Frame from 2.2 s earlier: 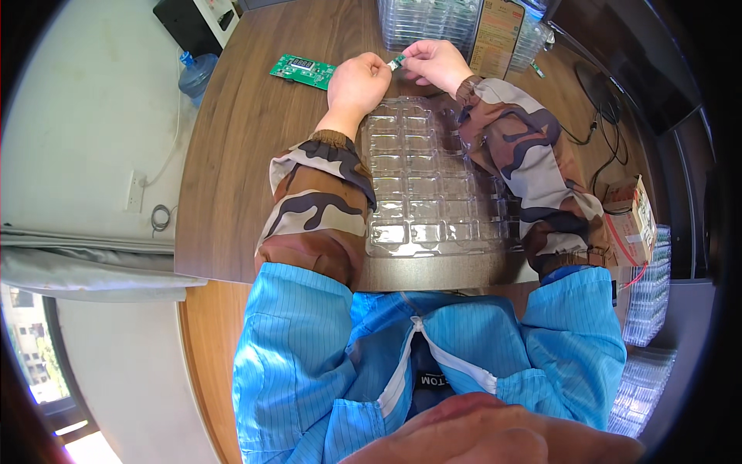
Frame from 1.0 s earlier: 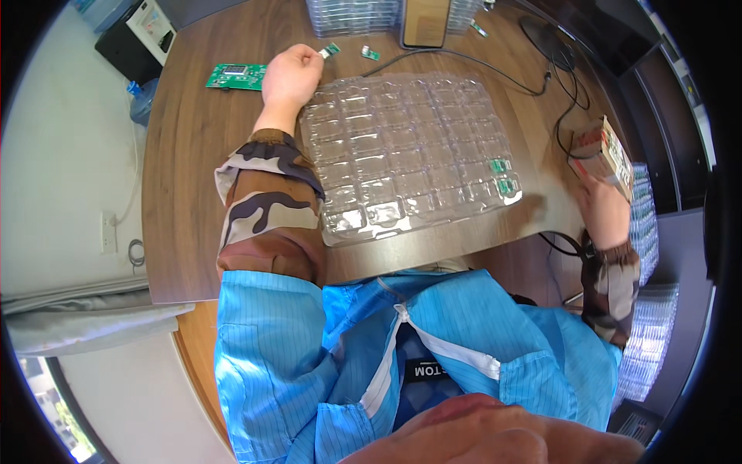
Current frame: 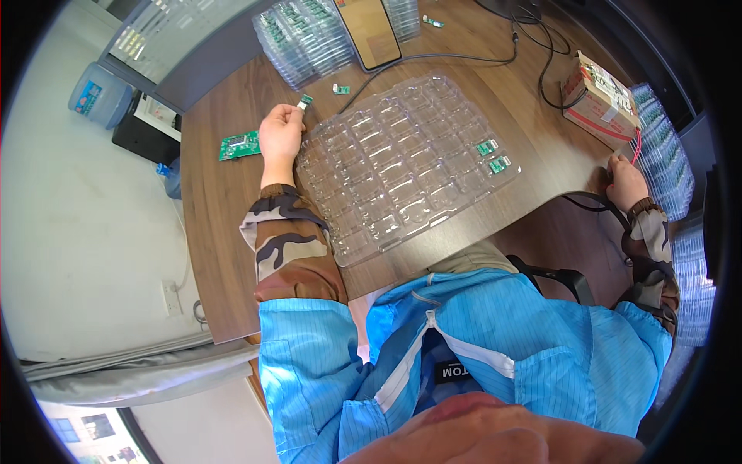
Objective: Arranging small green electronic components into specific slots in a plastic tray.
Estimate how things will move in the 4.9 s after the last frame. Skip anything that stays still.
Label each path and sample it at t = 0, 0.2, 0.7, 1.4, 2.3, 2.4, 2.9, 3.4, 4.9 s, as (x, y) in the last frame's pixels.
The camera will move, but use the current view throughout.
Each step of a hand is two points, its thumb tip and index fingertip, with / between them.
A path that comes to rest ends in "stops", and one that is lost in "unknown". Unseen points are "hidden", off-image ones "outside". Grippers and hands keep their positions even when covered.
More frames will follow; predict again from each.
small green circuit module: (306, 101) (305, 101) (305, 102) (308, 100) (304, 108) (305, 108) (306, 109) (292, 109) (281, 114)
small green circuit module: (341, 89) (341, 89) (341, 89) (341, 89) (341, 89) (341, 89) (347, 102) (431, 108) (685, 182)
white test connector: (301, 107) (300, 107) (300, 108) (304, 106) (299, 114) (300, 114) (301, 115) (287, 115) (278, 119)
left hand: (299, 109)/(299, 115) (298, 110)/(298, 116) (298, 110)/(298, 116) (300, 109)/(300, 115) (298, 117)/(298, 124) (298, 116)/(297, 123) (298, 117)/(299, 124) (285, 115)/(285, 122) (272, 122)/(274, 127)
right hand: (616, 183)/(613, 171) (615, 183)/(612, 171) (617, 181)/(613, 171) (614, 184)/(616, 165) (377, 39)/(376, 17) (367, 60)/(355, 43) (347, 96)/(342, 97) (432, 104)/(418, 102) (683, 186)/(684, 180)

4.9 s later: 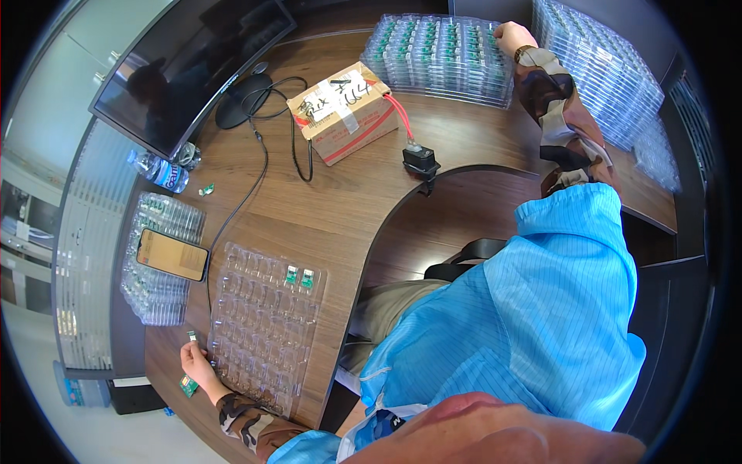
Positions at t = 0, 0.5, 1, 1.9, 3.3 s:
left hand: (192, 345)/(197, 346) (196, 328)/(199, 329) (197, 329)/(199, 329) (197, 334)/(201, 335) unknown
right hand: (499, 39)/(495, 34) (512, 29)/(513, 25) (307, 119)/(286, 114) (249, 247)/(239, 243) (252, 253)/(244, 249)

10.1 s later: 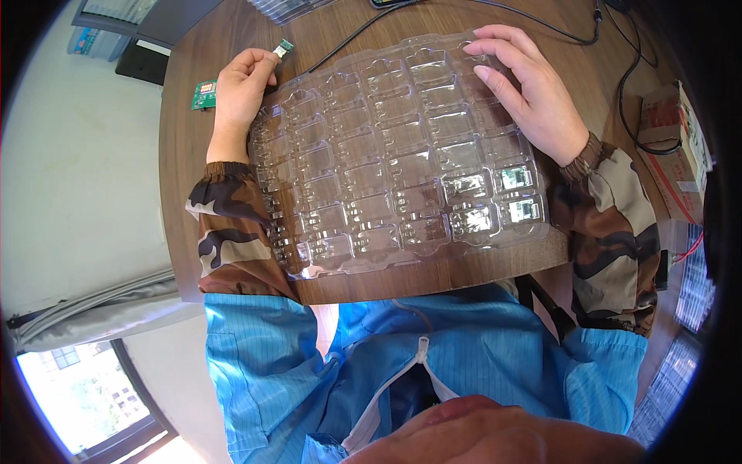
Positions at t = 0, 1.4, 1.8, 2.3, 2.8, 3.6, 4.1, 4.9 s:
small green circuit module: hidden (290, 46) (297, 43) (301, 39) (300, 40) (299, 40) (313, 39) (297, 41)
white test connector: hidden (283, 51) (288, 50) (293, 45) (292, 47) (291, 47) (305, 44) (291, 48)
right hand: (487, 70)/(479, 49) (489, 67)/(481, 47) (543, 88)/(533, 64) (652, 241)/(655, 227) unknown

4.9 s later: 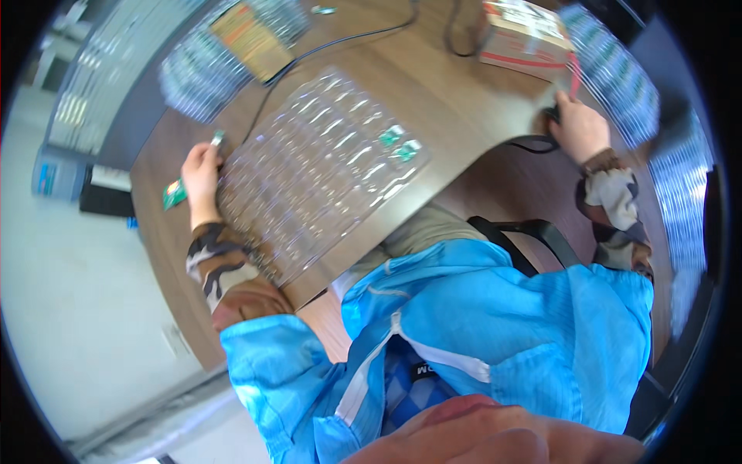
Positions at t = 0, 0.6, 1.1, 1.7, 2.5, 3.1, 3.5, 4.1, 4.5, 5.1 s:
small green circuit module: (218, 137) (219, 133) (223, 127) (222, 128) (295, 83) stops
small green circuit module: (392, 136) (392, 136) (392, 136) (392, 136) (392, 136) (388, 137) (365, 124) (232, 117) (224, 124) (223, 127)
white test connector: (216, 143) (216, 140) (222, 134) (224, 130) (216, 135) (211, 141) (215, 139) (221, 132) stops
right hand: (557, 120)/(560, 102) (561, 111)/(563, 87) (573, 115)/(569, 95) (225, 122)/(221, 114) (294, 75)/(295, 75) (403, 137)/(391, 129) (375, 115)/(368, 116) (234, 119)/(231, 117) (225, 120)/(226, 120) (226, 127)/(225, 105)

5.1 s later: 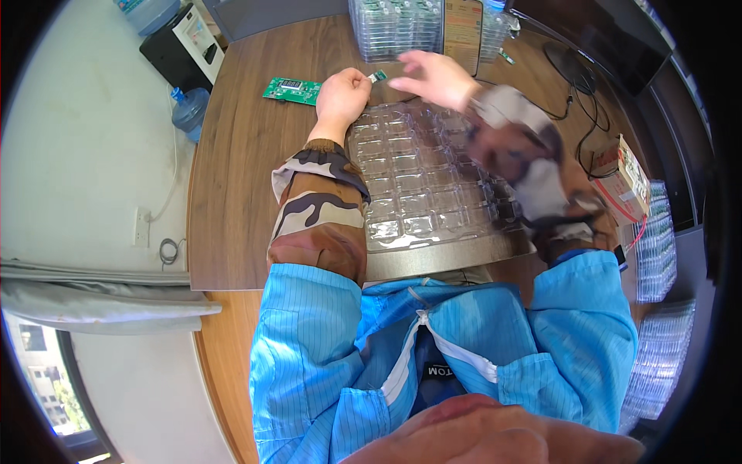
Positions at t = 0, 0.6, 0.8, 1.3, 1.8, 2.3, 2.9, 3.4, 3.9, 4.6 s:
small green circuit module: (379, 75) (367, 74) (368, 75) (350, 73) (350, 73) (367, 75) (366, 75) (360, 81) stops
white test connector: (372, 79) (363, 78) (365, 79) (349, 77) (351, 76) (363, 78) (362, 78) (357, 83) stops
left hand: (369, 82)/(366, 86) (359, 80)/(357, 83) (363, 80)/(360, 82) (346, 77)/(344, 81) (347, 77)/(346, 82) (361, 80)/(358, 82) (358, 81)/(356, 84) (356, 84)/(353, 87) stops
right hand: (397, 80)/(401, 63) (606, 254)/(609, 250) (607, 252)/(608, 251) (599, 250)/(602, 243) (600, 249)/(602, 241) (611, 257)/(611, 244) (609, 257)/(609, 248) (596, 187)/(601, 176) (471, 55)/(480, 39) (479, 58)/(479, 50)

